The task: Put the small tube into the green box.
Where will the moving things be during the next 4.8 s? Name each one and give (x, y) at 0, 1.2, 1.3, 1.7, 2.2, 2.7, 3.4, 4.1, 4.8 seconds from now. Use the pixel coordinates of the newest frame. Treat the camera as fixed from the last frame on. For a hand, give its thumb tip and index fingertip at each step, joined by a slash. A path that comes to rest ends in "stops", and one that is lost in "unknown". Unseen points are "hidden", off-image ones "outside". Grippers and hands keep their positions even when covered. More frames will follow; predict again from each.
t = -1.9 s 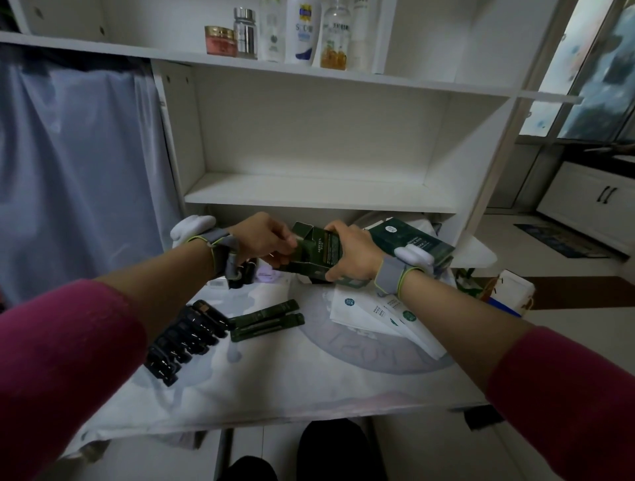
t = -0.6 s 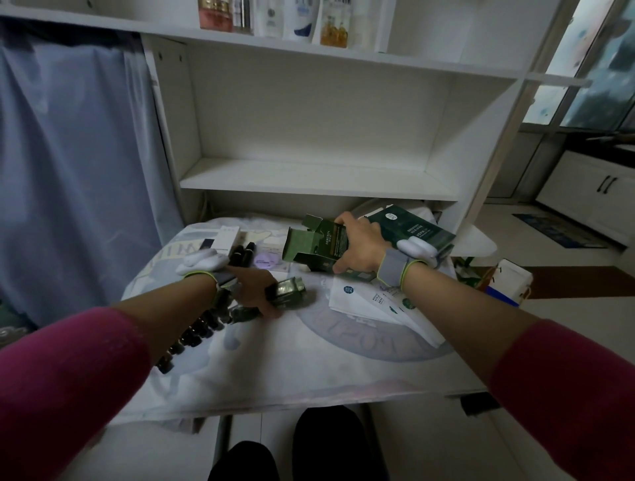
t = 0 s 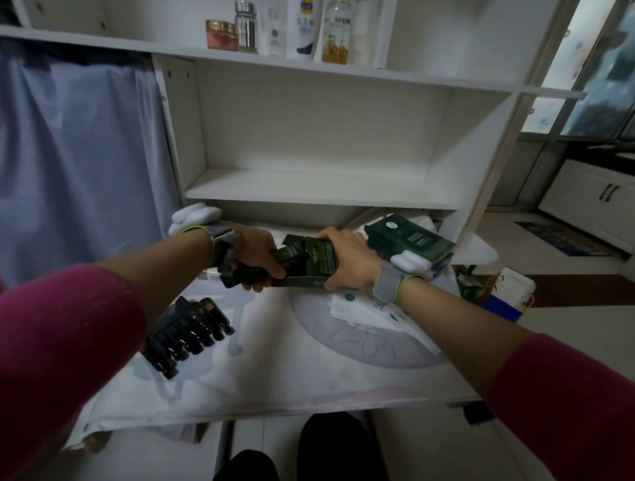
small green carton: (317, 263) (321, 259) (323, 259) (320, 262) (307, 276) stops
left hand: (282, 274)/(276, 279) (293, 255)/(304, 253) (293, 244)/(301, 241) (300, 228)/(298, 223) (293, 245)/(293, 237) (276, 240)/(289, 235) (294, 254)/(293, 238) (295, 254)/(304, 240) (294, 260)/(302, 246)
right hand: (323, 287)/(318, 239) (319, 280)/(323, 234) (316, 280)/(325, 235) (302, 269)/(337, 239) (290, 272)/(333, 243) (331, 248)/(325, 244) (314, 250)/(317, 240) (321, 243)/(312, 239) (318, 254)/(317, 251)

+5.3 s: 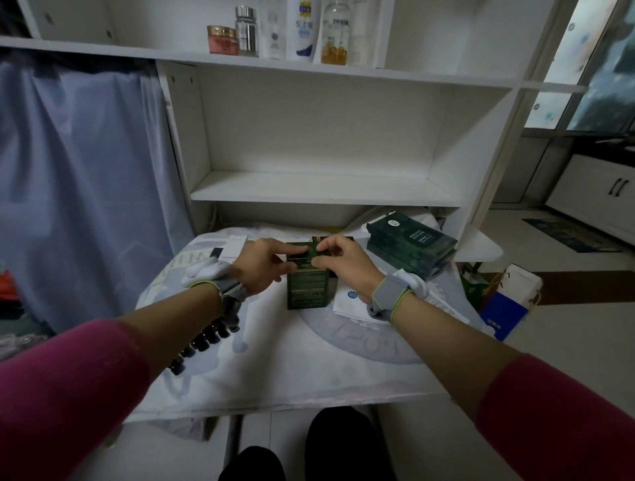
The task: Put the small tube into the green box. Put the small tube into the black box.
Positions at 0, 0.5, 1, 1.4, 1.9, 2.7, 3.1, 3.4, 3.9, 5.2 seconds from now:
small green carton: (308, 278) (304, 300) (302, 312) stops
black box with gold print: (323, 241) (323, 241) (323, 241) (328, 237) (334, 223) (316, 208) (300, 232) (293, 265) (257, 279) (240, 263)
strip of five black tubes: (203, 337) (203, 337) (203, 337) (203, 337) (203, 337) (203, 337) (203, 337) (203, 337) (203, 337) (218, 323)
left hand: (294, 264)/(305, 244) (289, 260)/(290, 276) (288, 275)/(289, 286) (298, 248)/(295, 257) (315, 250)/(316, 253) (291, 219)/(299, 208) (282, 220)/(300, 212) (284, 236)/(300, 230) (265, 230)/(272, 224) (222, 300)/(231, 289)
right hand: (310, 260)/(316, 250) (306, 267)/(319, 275) (300, 279)/(316, 292) (326, 255)/(335, 247) (331, 257)/(351, 248) (330, 212)/(341, 205) (317, 205)/(307, 202) (319, 223)/(314, 229) (324, 222)/(305, 225) (322, 226)/(306, 219)

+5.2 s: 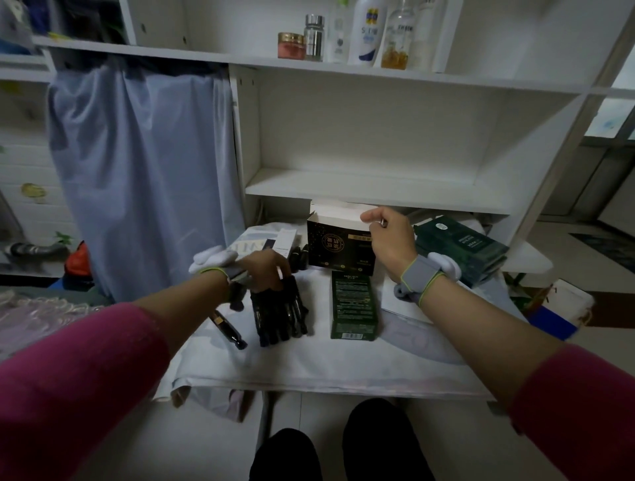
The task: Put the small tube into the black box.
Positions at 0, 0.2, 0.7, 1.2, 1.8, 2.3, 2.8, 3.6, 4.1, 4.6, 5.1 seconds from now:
black box with gold print: (341, 246) (344, 244) (341, 252) (342, 256) (343, 256) (345, 259) (350, 240) (350, 248) stops
strip of five black tubes: (279, 306) (309, 276) (350, 193) (347, 220) (347, 230) hidden hidden hidden hidden hidden hidden
strip of four black tubes: (279, 302) (279, 302) (279, 302) (279, 302) (279, 302) (279, 302) (279, 302) (288, 304) (351, 220) (354, 223) (351, 228)
left hand: (280, 287)/(287, 278) (301, 250)/(303, 248) (321, 191)/(320, 188) (325, 206)/(327, 205) (322, 217)/(325, 216) (320, 226)/(329, 229) (308, 249)/(305, 246) (290, 300)/(297, 268) (325, 214)/(328, 211) (328, 222)/(329, 217) (334, 220)/(339, 214)
right hand: (378, 223)/(363, 216) (386, 223)/(367, 215) (380, 227)/(363, 221) (382, 233)/(364, 223) (379, 229)/(363, 222) (374, 230)/(364, 225) (380, 234)/(369, 219) (376, 240)/(366, 226) (378, 236)/(368, 222) (383, 226)/(373, 216) (389, 224)/(371, 218)

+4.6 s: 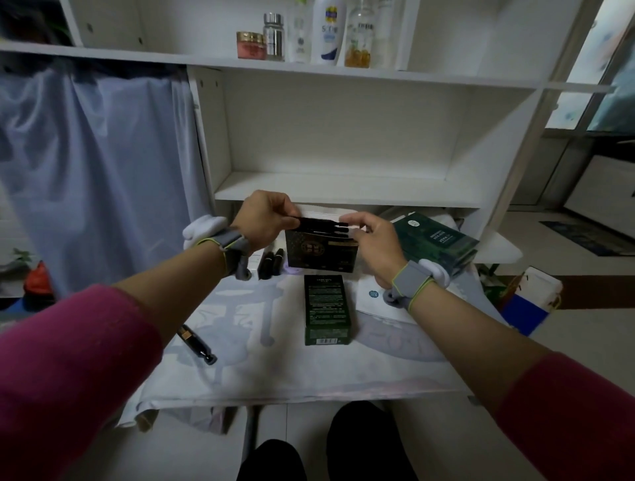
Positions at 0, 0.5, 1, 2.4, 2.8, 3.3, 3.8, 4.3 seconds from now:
black box with gold print: (321, 250) (322, 253) (317, 251) (313, 256) (310, 257) (316, 252) (327, 258) (334, 268)
single black tube: (196, 344) (196, 344) (196, 344) (282, 233) (310, 223) hidden hidden hidden
left hand: (295, 226)/(295, 221) (301, 223)/(306, 217) (298, 222)/(295, 221) (291, 235)/(293, 239) (289, 220)/(290, 217) (302, 222)/(302, 220) (293, 217)/(293, 228) (302, 235)/(307, 246)
right hand: (352, 227)/(341, 217) (358, 225)/(339, 220) (345, 232)/(336, 219) (338, 234)/(325, 222) (343, 233)/(329, 222) (351, 231)/(336, 218) (364, 229)/(349, 218) (374, 233)/(359, 225)

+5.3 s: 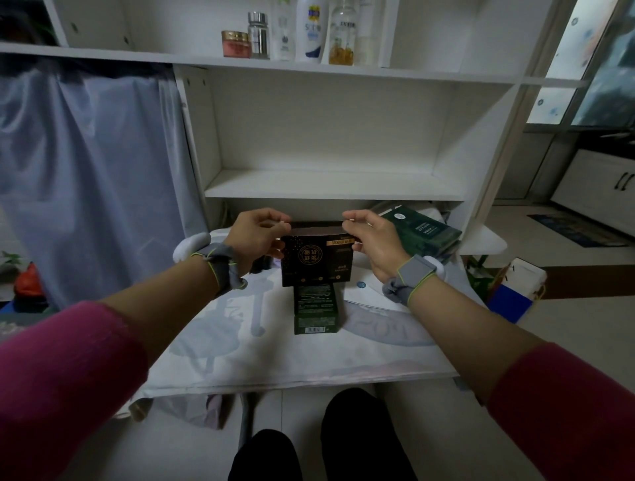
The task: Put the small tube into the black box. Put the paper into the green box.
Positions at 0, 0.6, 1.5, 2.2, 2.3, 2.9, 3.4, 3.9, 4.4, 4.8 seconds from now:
black box with gold print: (317, 258) (317, 258) (316, 257) (313, 278) (313, 280) (329, 290) stops
stack of white paper packets: (372, 296) (372, 296) (372, 296) (372, 296) (372, 296) (372, 296) (395, 296) (388, 291) (390, 288) (382, 271)
left hand: (289, 226)/(291, 222) (290, 233)/(294, 227) (288, 240)/(290, 222) (284, 250)/(278, 255) (285, 252)/(278, 257) (286, 247)/(281, 259) (352, 239)/(344, 235) (367, 250)/(365, 244) (370, 249)/(370, 243) (377, 244)/(377, 240)
right hand: (344, 223)/(342, 216) (341, 229)/(336, 225) (334, 239)/(339, 223) (330, 253)/(350, 249) (328, 255)/(349, 252) (338, 252)/(357, 259) (377, 275)/(394, 275) (378, 315)/(394, 279) (384, 303)/(393, 286) (409, 282)/(404, 271)

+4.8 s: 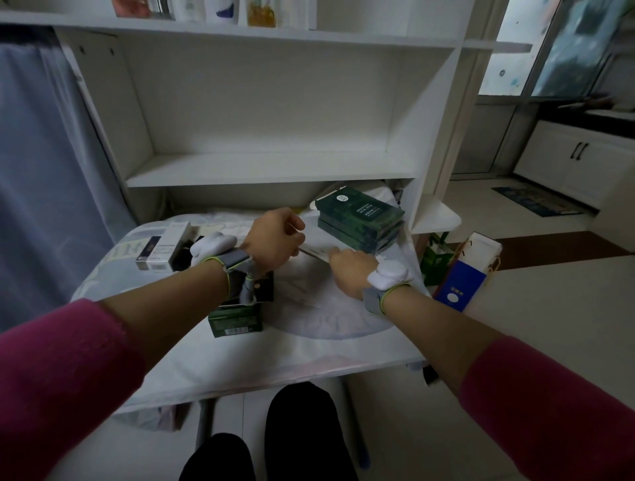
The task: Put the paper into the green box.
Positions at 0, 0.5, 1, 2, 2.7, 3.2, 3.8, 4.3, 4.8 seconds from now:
stack of white paper packets: (322, 258) (344, 254) (346, 275) (350, 275) (353, 278) (333, 234) (313, 221) (304, 209) (302, 208)
left hand: (300, 232)/(302, 228) (312, 226)/(294, 182) (316, 261)/(304, 253) (333, 232)/(327, 244) unknown
right hand: (345, 269)/(341, 258) (349, 253)/(348, 253) (346, 265)/(335, 250) (375, 278)/(374, 256) (368, 284)/(371, 274) (350, 246)/(348, 234) (341, 210)/(349, 220) (339, 208)/(363, 194) (334, 219)/(364, 196)

